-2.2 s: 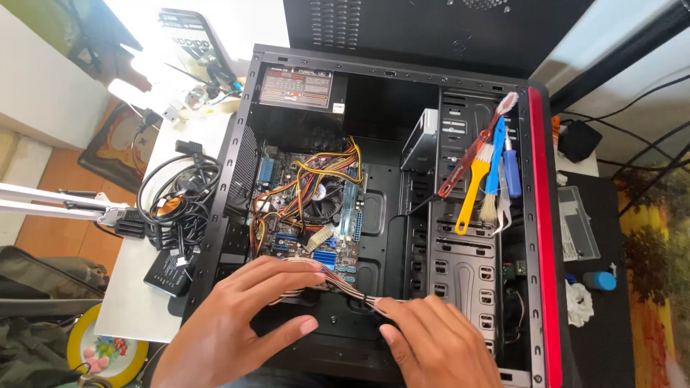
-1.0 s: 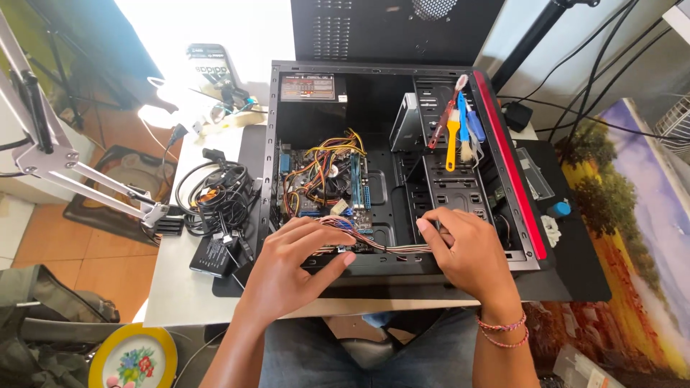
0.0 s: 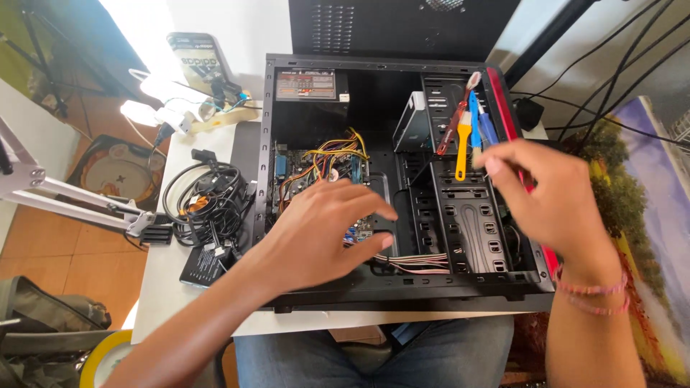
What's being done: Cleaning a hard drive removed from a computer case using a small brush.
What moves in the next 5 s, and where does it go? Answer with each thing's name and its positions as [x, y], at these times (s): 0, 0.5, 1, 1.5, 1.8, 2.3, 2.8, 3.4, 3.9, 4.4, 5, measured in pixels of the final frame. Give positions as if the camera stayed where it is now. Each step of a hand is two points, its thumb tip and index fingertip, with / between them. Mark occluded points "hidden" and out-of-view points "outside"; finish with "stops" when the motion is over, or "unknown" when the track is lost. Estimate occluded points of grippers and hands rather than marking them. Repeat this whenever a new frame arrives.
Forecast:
red toothbrush: [457, 115] [457, 115] [465, 83] [468, 79] [478, 51] [460, 144] [459, 190] [449, 200] stops
yellow-handled brush: [463, 145] [463, 145] [463, 145] [463, 145] [463, 145] [463, 145] [463, 145] [469, 132] [467, 138] [460, 190] [457, 191]
left hand: [388, 242]/[385, 219] [442, 142]/[437, 122] [442, 140]/[431, 131] [440, 143]/[425, 134] [425, 137]/[417, 134] [402, 172]/[406, 165] [397, 176]/[401, 164] [402, 173]/[406, 162] [397, 173]/[408, 163] [399, 159]/[408, 159] [398, 156]/[409, 155]
right hand: [488, 162]/[482, 156] [465, 109]/[473, 107] [440, 105]/[465, 109] [451, 104]/[466, 110] [480, 76]/[487, 87] [482, 170]/[480, 151] [472, 208]/[479, 197] [448, 170]/[471, 158] [472, 166]/[482, 153] [479, 220]/[492, 214] [481, 150]/[492, 139]

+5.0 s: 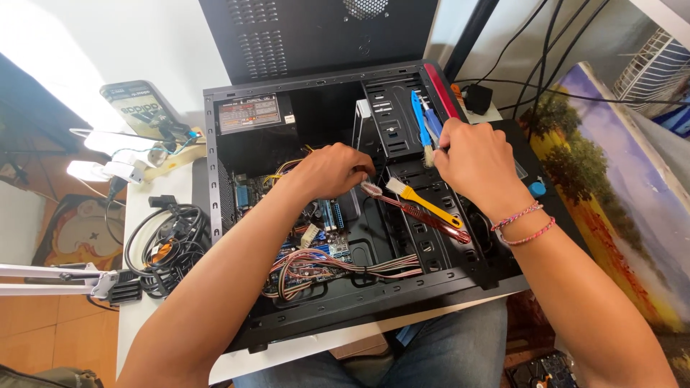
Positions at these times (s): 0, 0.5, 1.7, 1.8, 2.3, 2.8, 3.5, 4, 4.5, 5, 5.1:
blue screwdriver: [432, 119] [432, 119] [432, 119] [432, 119] [435, 123] [429, 127] [410, 85] [404, 99] [403, 101] [397, 103] [396, 104]
left hand: [360, 176]/[372, 172] [359, 172]/[369, 165] [376, 153]/[374, 144] [373, 149]/[370, 142] [378, 152]/[370, 131] [376, 149]/[371, 131] [380, 149]/[375, 144] [381, 148]/[377, 142] [380, 145]/[377, 140] stops
right hand: [440, 157]/[448, 145] [444, 155]/[453, 152] [433, 206]/[439, 201] [433, 207]/[439, 203] [445, 158]/[440, 119] [433, 152]/[433, 129] [417, 77]/[424, 70] [400, 102]/[404, 92] [398, 103]/[402, 94] [393, 106]/[388, 82] [394, 107]/[388, 81]

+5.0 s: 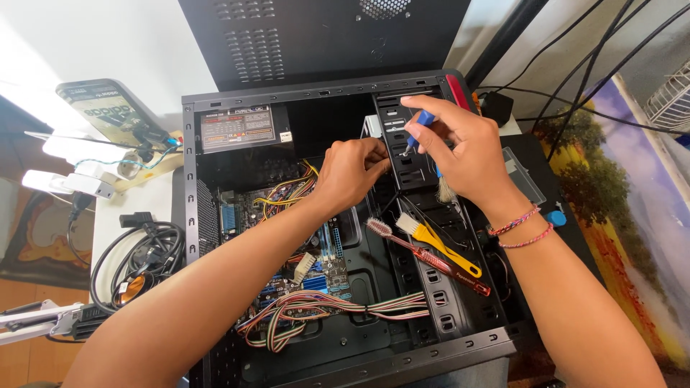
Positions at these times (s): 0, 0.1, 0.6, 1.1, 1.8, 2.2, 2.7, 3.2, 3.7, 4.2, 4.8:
right hand: [411, 131]/[406, 101] [413, 132]/[406, 99] [425, 116]/[406, 111] [419, 123]/[426, 112] [423, 121]/[423, 126] [419, 129]/[421, 112] [424, 125]/[415, 121] [419, 128]/[420, 114] [414, 134]/[415, 114] [427, 120]/[411, 112] [419, 122]/[406, 118]

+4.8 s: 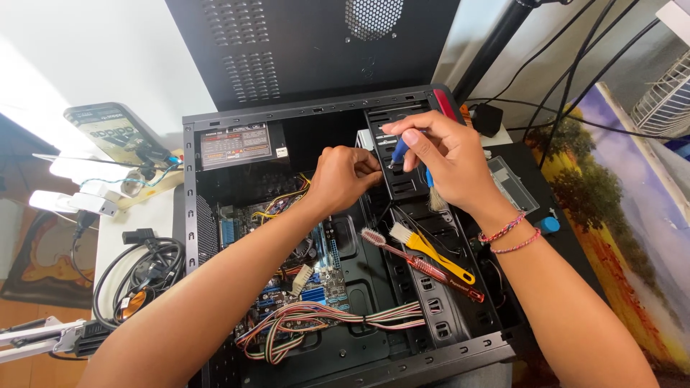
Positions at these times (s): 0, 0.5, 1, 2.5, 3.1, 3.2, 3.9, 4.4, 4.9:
right hand: [407, 134]/[394, 132] [405, 136]/[396, 128] [406, 137]/[402, 132] [410, 134]/[405, 119] [412, 136]/[411, 115] [412, 134]/[409, 119] [425, 128]/[413, 125] [422, 129]/[416, 121] [421, 127]/[422, 115]

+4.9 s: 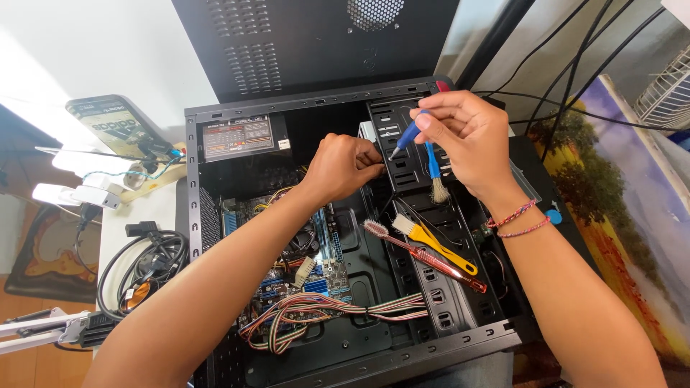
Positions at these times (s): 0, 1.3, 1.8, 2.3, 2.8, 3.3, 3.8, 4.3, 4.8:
blue screwdriver: [411, 133] [412, 135] [411, 135] [412, 134] [414, 132] [417, 130] [420, 132] [423, 138] [426, 140]
hard drive with teal circuit board: hidden hidden hidden hidden hidden [364, 181] [351, 194] [339, 206] [349, 209]
left hand: [378, 168]/[376, 162] [379, 169]/[377, 160] [378, 170]/[376, 163] [379, 171]/[375, 165] [379, 174]/[375, 169] [374, 173]/[369, 169] [350, 178]/[338, 174] [336, 181]/[332, 174] [342, 177]/[339, 179]
right hand: [422, 117]/[423, 105] [429, 121]/[418, 115] [426, 120]/[419, 110] [430, 118]/[424, 109] [432, 115]/[428, 107] [435, 113]/[430, 106] stops

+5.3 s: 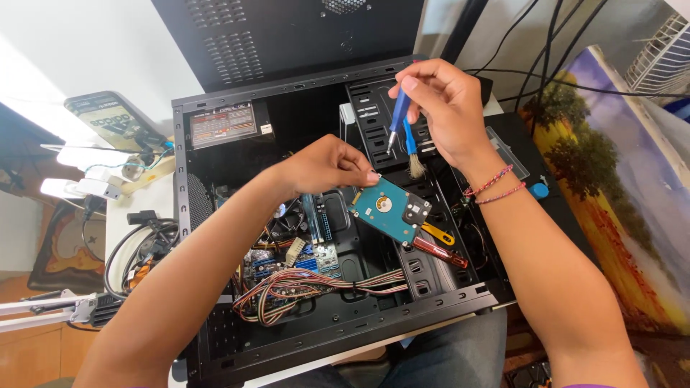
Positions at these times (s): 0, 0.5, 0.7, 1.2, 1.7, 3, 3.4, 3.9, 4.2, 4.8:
blue screwdriver: [399, 113] [396, 116] [396, 117] [394, 123] [396, 130] [382, 144] stops
hard drive with teal circuit board: [390, 210] [393, 203] [394, 206] [396, 209] [395, 209] [393, 207] [407, 219] stops
left hand: [375, 180]/[373, 184] [381, 177]/[372, 184] [379, 184]/[366, 186] [380, 185]/[360, 192] [379, 180]/[356, 187] [384, 188]/[370, 187] [381, 182]/[364, 181] [411, 200]/[395, 196] [450, 219]/[438, 208] [544, 201]/[520, 174]
right hand: [407, 82]/[400, 78] [404, 85]/[396, 81] [402, 86]/[394, 83] [399, 89]/[390, 87] [394, 94]/[386, 91] [360, 135]/[375, 126] [351, 134]/[365, 126] [413, 185]/[413, 184] [455, 212]/[451, 211] [551, 186]/[549, 187]

